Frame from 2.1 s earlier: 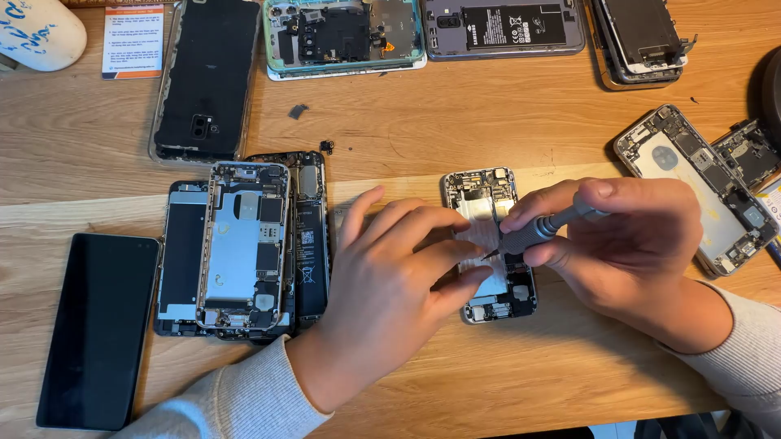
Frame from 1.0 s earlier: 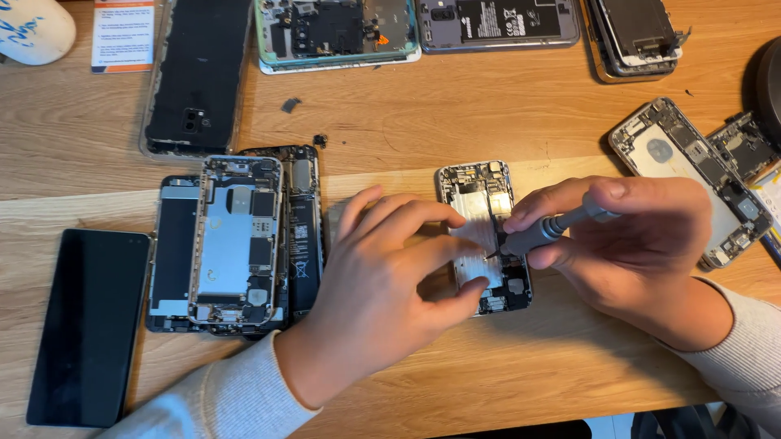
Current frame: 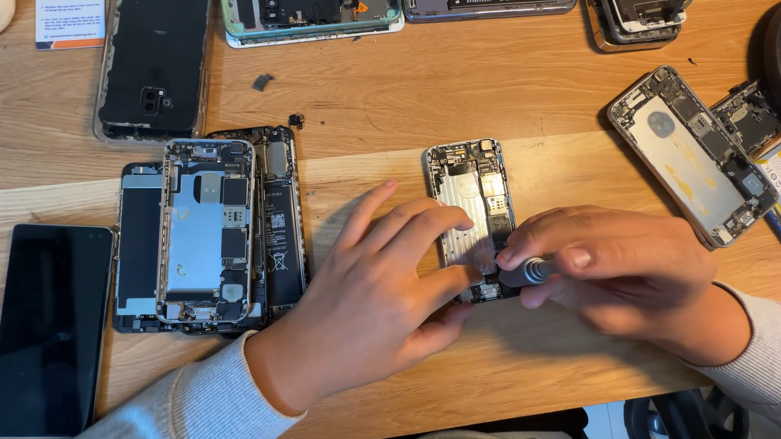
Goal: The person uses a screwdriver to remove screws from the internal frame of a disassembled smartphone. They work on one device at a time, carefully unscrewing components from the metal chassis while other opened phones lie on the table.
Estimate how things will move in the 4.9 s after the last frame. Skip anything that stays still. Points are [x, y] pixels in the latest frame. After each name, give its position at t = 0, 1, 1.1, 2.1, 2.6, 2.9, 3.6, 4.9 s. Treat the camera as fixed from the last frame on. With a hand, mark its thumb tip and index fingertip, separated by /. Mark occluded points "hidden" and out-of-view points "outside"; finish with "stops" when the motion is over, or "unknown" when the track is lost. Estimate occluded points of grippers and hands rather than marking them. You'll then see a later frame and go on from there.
gray precision screwdriver: [535, 271] [529, 280] [532, 282] [530, 274] [524, 279] [535, 196] [510, 198] [530, 221]
left hand: [465, 308]/[456, 290] [467, 304]/[458, 280] [478, 303]/[468, 277] [471, 304]/[466, 281] [470, 306]/[465, 280] [454, 270]/[447, 261] [441, 251]/[444, 239] [461, 256]/[460, 255]
right hand: [537, 285]/[568, 256] [552, 300]/[548, 282] [566, 311]/[559, 289] [553, 326]/[562, 274] [547, 286]/[555, 280] [533, 227]/[574, 162] [510, 227]/[550, 166] [522, 249]/[579, 186]

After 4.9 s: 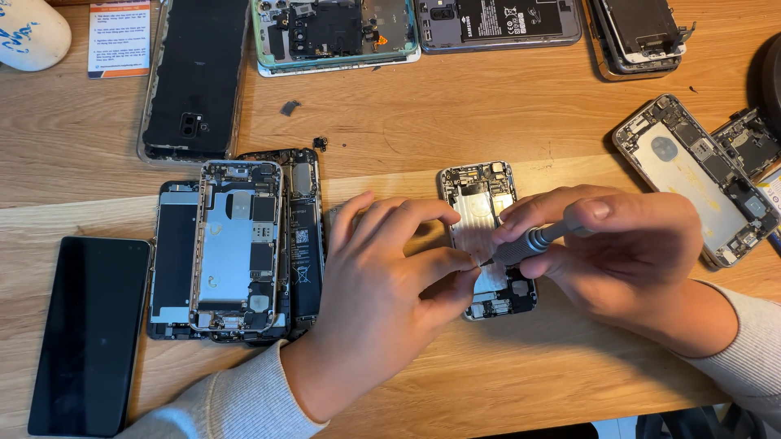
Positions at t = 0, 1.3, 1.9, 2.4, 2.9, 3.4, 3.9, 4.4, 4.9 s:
gray precision screwdriver: [537, 239] [505, 294] [499, 293] [499, 295] [501, 321] [507, 314] [502, 316] [500, 311] [521, 228]
left hand: [472, 271]/[471, 270] [422, 302]/[438, 303] [422, 295]/[440, 300] [424, 297]/[441, 302] [413, 290]/[448, 295] [420, 298]/[460, 293] [419, 277]/[447, 279] [420, 288]/[448, 284] [429, 278]/[455, 287]
right hand: [530, 265]/[582, 209] [532, 316]/[532, 288] [525, 308]/[519, 286] [519, 305]/[517, 287] [517, 355]/[490, 313] [525, 331]/[504, 306] [529, 337]/[520, 329] [501, 338]/[517, 326] [513, 255]/[548, 203]

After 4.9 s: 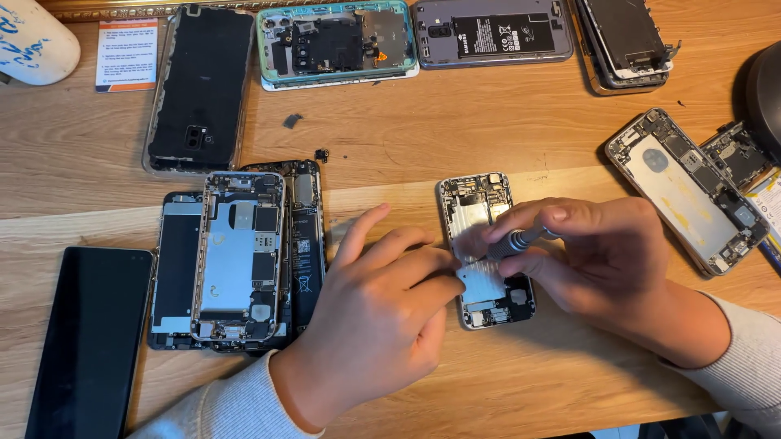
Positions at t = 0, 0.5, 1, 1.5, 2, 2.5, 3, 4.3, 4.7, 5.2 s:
gray precision screwdriver: [519, 240] [555, 235] [551, 237] [560, 247] [557, 251] [570, 237] [569, 198] [566, 171] [558, 169] [552, 172]
small open phone chassis with ribbed silver battery bay: [486, 251] [486, 252] [486, 252] [486, 252] [486, 252] [486, 252] [487, 250] [491, 266] stops
left hand: [429, 289]/[455, 298] [476, 288]/[472, 285] [475, 284]/[476, 283] [475, 285]/[476, 286] [479, 287]/[475, 287] [470, 286]/[473, 274] [454, 305]/[463, 298] [462, 320]/[463, 310] stops
right hand: [511, 266]/[544, 216] [543, 272]/[615, 200] [538, 276]/[610, 206] [544, 285]/[631, 213] [542, 291]/[630, 217] [550, 276]/[645, 200] [558, 224]/[614, 164] [548, 190]/[615, 140] [545, 193]/[601, 141] [539, 199]/[597, 144]

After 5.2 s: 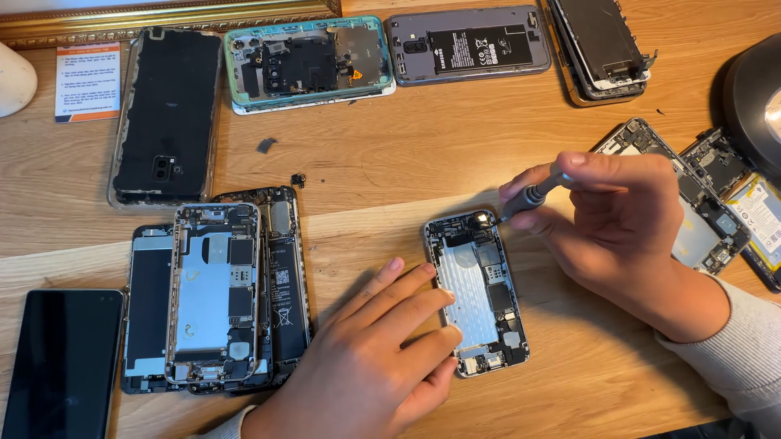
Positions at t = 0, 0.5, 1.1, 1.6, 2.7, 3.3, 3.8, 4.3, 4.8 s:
gray precision screwdriver: [533, 194] [524, 213] [525, 216] [530, 267] [508, 288] [509, 288] [510, 288] [515, 287] [538, 309]
left hand: [450, 347]/[447, 340] [448, 348]/[445, 342] [451, 348]/[446, 342] [434, 347]/[438, 341] [454, 344]/[455, 340] [458, 342]/[457, 338] [459, 340]/[458, 337] [458, 351]/[461, 325] [467, 385]/[457, 362]
right hand: [522, 219]/[576, 168] [526, 231]/[557, 201] [526, 221]/[551, 198] [517, 296]/[584, 235] [500, 319]/[551, 256] [503, 322]/[557, 258] [502, 321]/[558, 259] [507, 321]/[571, 258] [534, 343]/[582, 279]

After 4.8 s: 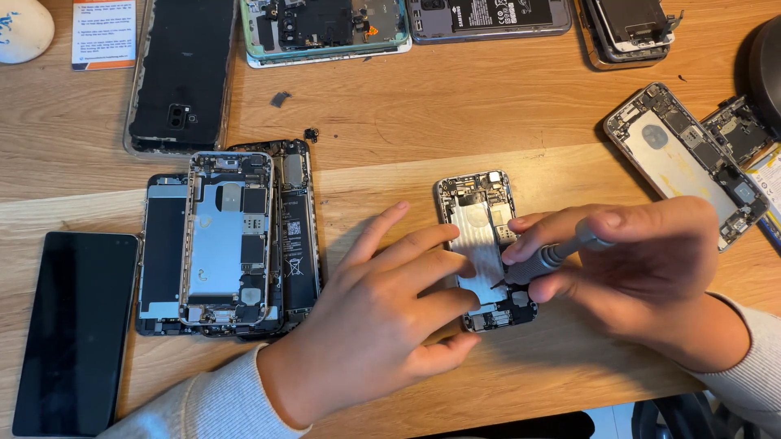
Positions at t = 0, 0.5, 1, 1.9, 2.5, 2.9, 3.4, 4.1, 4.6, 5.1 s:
gray precision screwdriver: [550, 256] [556, 258] [554, 258] [536, 267] [534, 285] [536, 288] [535, 291] [549, 222] [479, 172] [511, 196]
small open phone chassis with ribbed silver battery bay: [486, 251] [486, 251] [476, 232] [470, 220] [471, 220] [473, 220] [470, 220] [478, 222] stops
left hand: [475, 335]/[466, 313] [474, 332]/[463, 312] [460, 310]/[451, 293] [455, 296]/[447, 284] [466, 294]/[448, 284] [462, 301]/[454, 280] [460, 305]/[451, 280] [457, 301]/[448, 272] [462, 303]/[446, 269] [448, 260]/[446, 240]
right hand: [545, 294]/[599, 220] [553, 296]/[607, 222] [549, 301]/[597, 227] [533, 304]/[569, 244] [554, 320]/[567, 289] [524, 337]/[571, 292] [554, 302]/[565, 296] [542, 261]/[599, 179] [473, 202]/[519, 138] [504, 240]/[575, 153]

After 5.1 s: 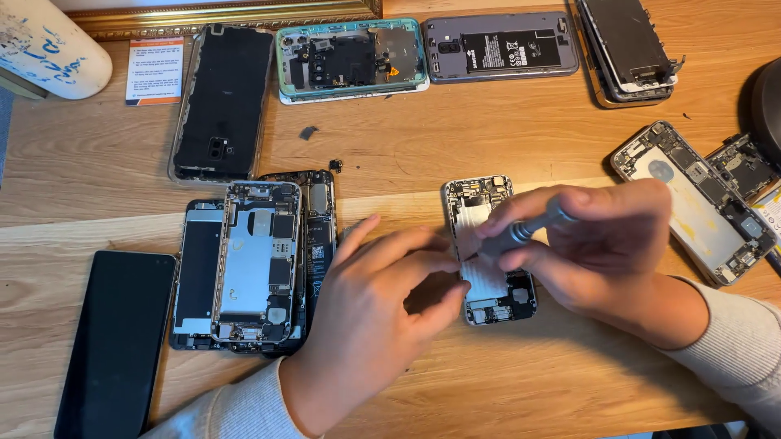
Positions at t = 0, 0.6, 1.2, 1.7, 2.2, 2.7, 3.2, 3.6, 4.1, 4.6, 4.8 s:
gray precision screwdriver: [520, 232] [520, 243] [517, 248] [558, 226] [580, 208] [576, 223] [566, 253] [564, 253] [558, 265] [559, 271] [561, 277]
left hand: [460, 287]/[458, 268] [464, 286]/[458, 269] [464, 286]/[459, 275] [467, 322]/[473, 287] [461, 321]/[469, 289] [457, 326]/[465, 304] stops
right hand: [513, 270]/[577, 198] [515, 283]/[578, 213] [513, 287]/[575, 215] [542, 263]/[625, 192] [567, 229]/[631, 178] [568, 260]/[628, 187] [566, 285]/[608, 224] [564, 286]/[600, 227] [559, 304]/[591, 253] [549, 306]/[594, 275] [549, 309]/[591, 280]

